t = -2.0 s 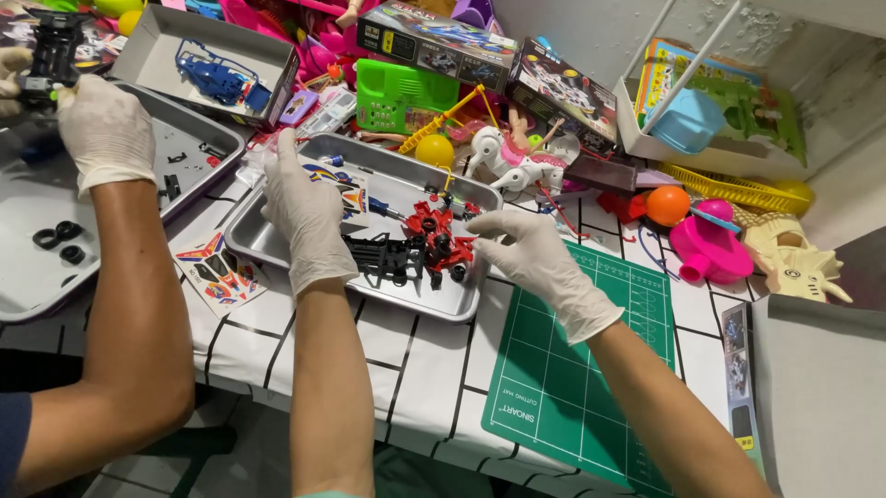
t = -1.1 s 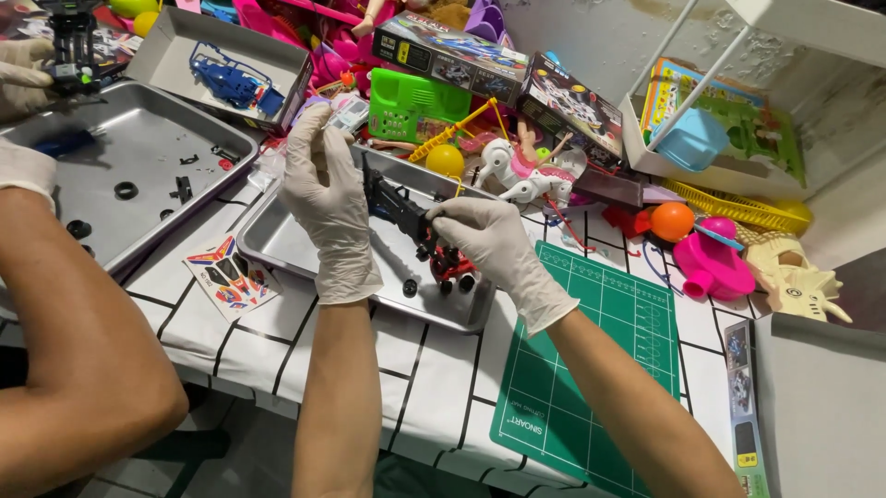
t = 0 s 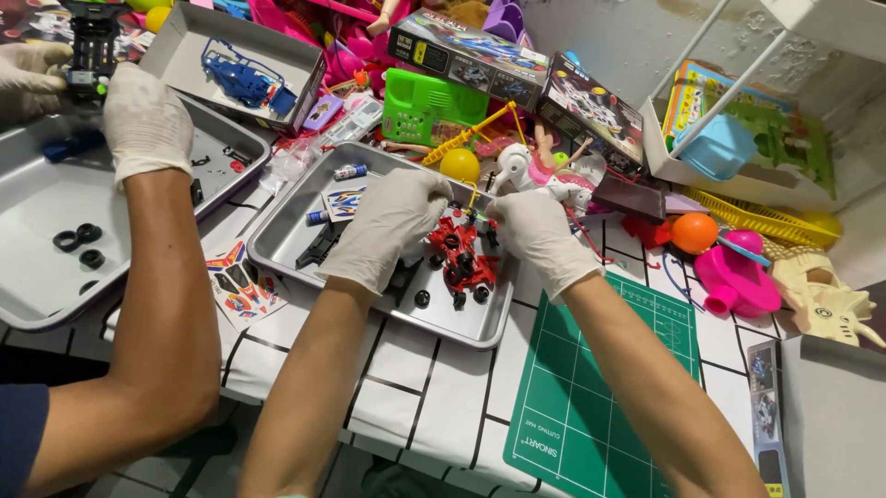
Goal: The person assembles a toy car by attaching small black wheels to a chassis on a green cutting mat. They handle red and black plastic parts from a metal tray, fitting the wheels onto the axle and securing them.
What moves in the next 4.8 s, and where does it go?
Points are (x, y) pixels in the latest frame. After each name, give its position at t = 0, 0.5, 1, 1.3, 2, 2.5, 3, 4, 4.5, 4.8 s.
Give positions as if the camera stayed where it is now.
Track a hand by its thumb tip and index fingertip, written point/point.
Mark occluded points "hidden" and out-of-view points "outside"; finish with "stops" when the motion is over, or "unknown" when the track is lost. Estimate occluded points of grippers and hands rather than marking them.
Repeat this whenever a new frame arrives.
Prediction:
small black wheel hub: hidden hidden hidden hidden hidden hidden (628, 297) (646, 312) stops
thin metal axle: hidden hidden hidden hidden hidden (635, 314) (670, 294) (658, 326) (648, 326) (644, 326)
left hand: (445, 197)/(454, 191) (440, 205)/(443, 200) (439, 204)/(442, 200) (445, 234)/(456, 227) (476, 286)/(485, 265) (520, 278)/(540, 256) (629, 306)/(651, 283) (649, 318)/(663, 294) stops
right hand: (502, 226)/(488, 216) (490, 222)/(472, 219) (476, 234)/(477, 232) (488, 225)/(480, 214) (548, 252)/(546, 236) (632, 319)/(632, 300) (679, 296)/(672, 283) (676, 337)/(657, 321) (668, 335)/(650, 320) (668, 334)/(649, 321)

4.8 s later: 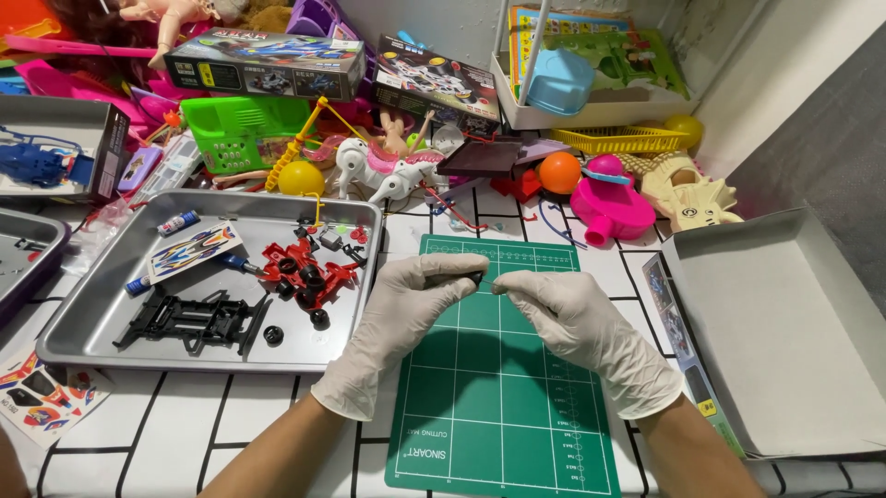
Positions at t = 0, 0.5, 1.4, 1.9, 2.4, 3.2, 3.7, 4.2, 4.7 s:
small black wheel hub: (475, 278) (472, 284) (478, 288) (484, 299) (480, 307) (488, 301) (484, 297) (486, 285) (488, 280)
left hand: (483, 283)/(484, 255) (481, 289)/(486, 263) (482, 287)/(489, 270) (487, 297)/(491, 284) (488, 305)/(488, 292) (493, 302)/(493, 286) (489, 298)/(490, 281) (488, 293)/(489, 270) (489, 280)/(496, 260)
right hand: (514, 289)/(493, 281) (511, 297)/(487, 303) (506, 290)/(491, 288) (503, 293)/(484, 294) (526, 296)/(480, 301) (539, 285)/(482, 290) (521, 294)/(479, 298) (499, 289)/(486, 292) (492, 286)/(484, 298)

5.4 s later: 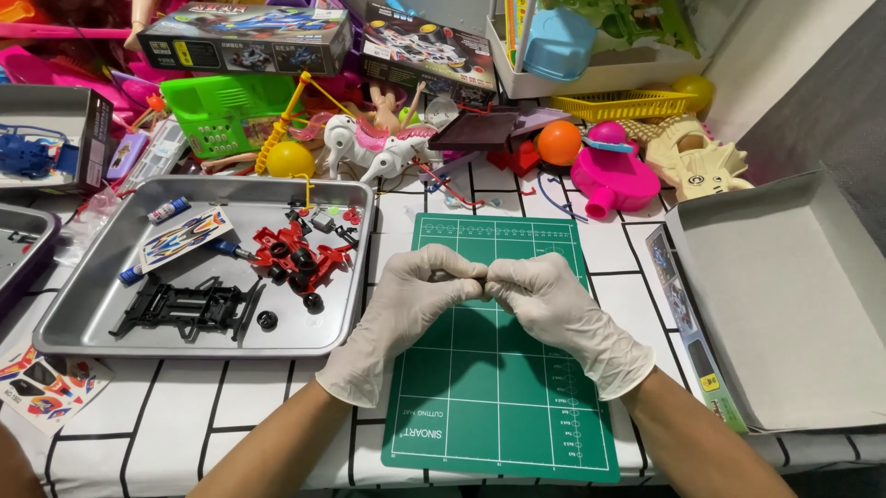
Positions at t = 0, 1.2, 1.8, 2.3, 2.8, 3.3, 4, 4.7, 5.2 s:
small black wheel hub: (483, 284) (472, 264) (476, 279) (475, 277) (473, 286) (468, 253) (480, 261) (482, 261) (493, 246)
thin metal axle: hidden (482, 266) (484, 272) (486, 277) (492, 267) (497, 256) hidden hidden hidden
left hand: (490, 287)/(485, 263) (471, 257)/(474, 250) (488, 286)/(480, 263) (483, 276)/(480, 259) (480, 286)/(475, 272) (482, 254)/(479, 231) (489, 272)/(485, 244) (294, 265)/(293, 256) (405, 245)/(405, 226)
right hand: (482, 279)/(472, 295) (495, 264)/(483, 269) (485, 271)/(488, 294) (489, 274)/(483, 289) (484, 276)/(486, 297) (485, 262)/(478, 249) (487, 268)/(480, 262) (493, 263)/(486, 257) (501, 255)/(496, 245)

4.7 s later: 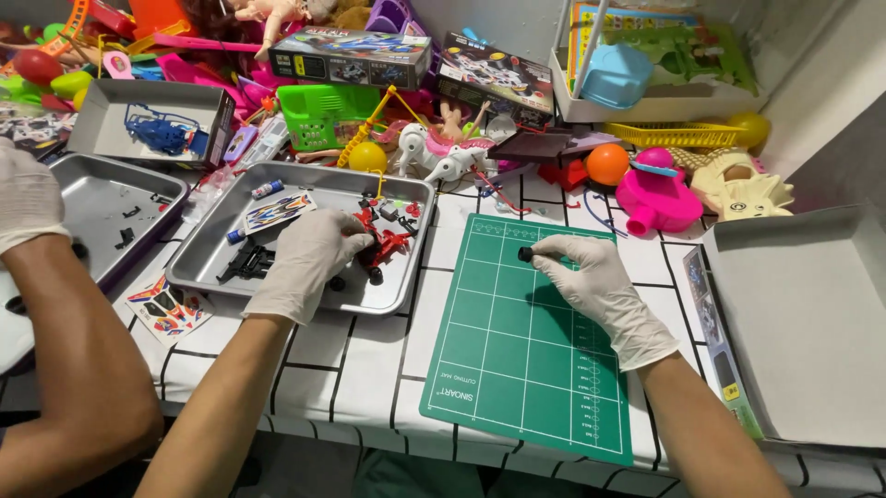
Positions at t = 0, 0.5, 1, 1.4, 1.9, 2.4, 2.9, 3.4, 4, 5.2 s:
small black wheel hub: (525, 255) (536, 242) (545, 236) (534, 250) (534, 252) (532, 261) (529, 261) (530, 261) (532, 258) (525, 263)
black rubber tire: hidden hidden (515, 244) (519, 248) (526, 249) (527, 258) (527, 260) (529, 261) (532, 258) (525, 263)
left hand: (364, 242)/(363, 235) (460, 232)/(462, 215) (530, 264)/(526, 228) (531, 266)/(529, 231) (526, 255)/(532, 229) (529, 268)/(527, 245) (527, 267)/(527, 244) (532, 267)/(530, 246) (539, 275)/(542, 237) (530, 277)/(529, 249)
right hand: (534, 258)/(529, 252) (542, 251)/(539, 241) (549, 244)/(547, 233) (533, 259)/(531, 253) (534, 258)/(530, 253) (538, 258)/(534, 262) (536, 262)/(531, 266) (535, 260)/(529, 266) (539, 260)/(531, 261) (530, 266)/(523, 280)

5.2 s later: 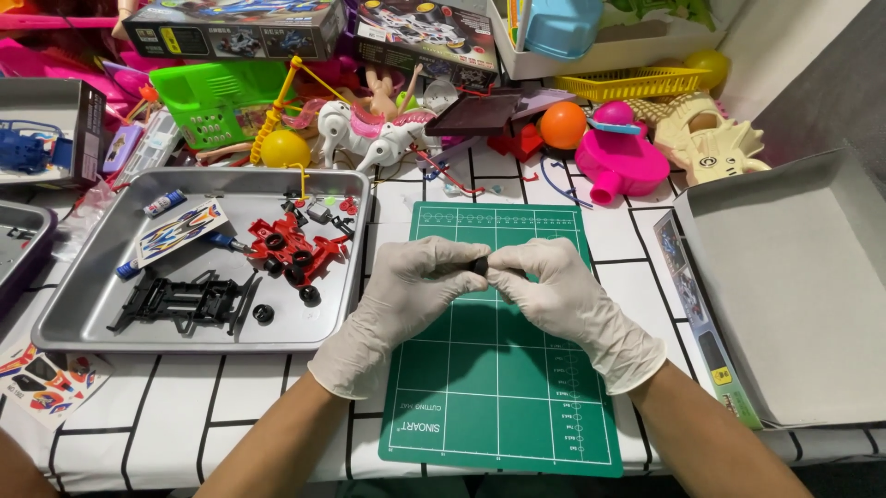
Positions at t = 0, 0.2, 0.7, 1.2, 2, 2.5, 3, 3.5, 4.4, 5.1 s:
small black wheel hub: (480, 266) (485, 256) (481, 269) (473, 240) (475, 243) (473, 249) (475, 257) (478, 248) (473, 253) (459, 232)
black rubber tire: (480, 266) (485, 256) (481, 269) (473, 240) (475, 243) (473, 249) (475, 257) (478, 248) (473, 253) (459, 232)
left hand: (488, 281)/(483, 247) (483, 259)/(484, 233) (485, 279)/(481, 252) (481, 244)/(482, 214) (481, 254)/(478, 219) (481, 257)/(474, 228) (481, 265)/(479, 241) (476, 259)/(481, 226) (477, 251)/(475, 236) (470, 235)/(470, 211)
right hand: (487, 268)/(480, 287) (494, 261)/(484, 271) (487, 273)/(480, 287) (491, 256)/(474, 261) (492, 248)/(479, 256) (484, 256)/(466, 265) (487, 259)/(472, 265) (487, 249)/(478, 251) (488, 252)/(476, 260) (496, 240)/(494, 220)

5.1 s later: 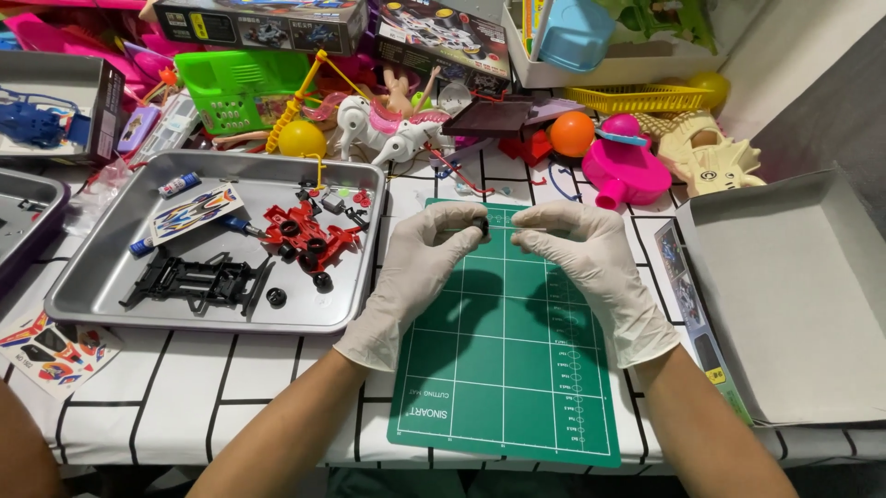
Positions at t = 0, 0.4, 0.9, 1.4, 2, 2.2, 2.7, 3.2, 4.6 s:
small black wheel hub: (480, 225) (497, 242) (550, 245) (563, 241) stops
black rubber tire: (480, 225) (497, 242) (550, 245) (563, 241) stops
left hand: (488, 230)/(489, 207) (499, 241)/(506, 221) (494, 249)/(502, 227) (501, 264)/(514, 247) (404, 221)/(419, 206) (284, 239)/(296, 234) (256, 198)/(289, 192) (287, 197)/(294, 177) (432, 265)/(447, 243)
right hand: (513, 236)/(512, 217) (508, 237)/(507, 223) (559, 235)/(554, 226) (570, 236)/(564, 228) (566, 236)/(568, 220) (563, 232)/(572, 206) (566, 219)/(584, 173) (571, 218)/(583, 180) (453, 279)/(445, 270)

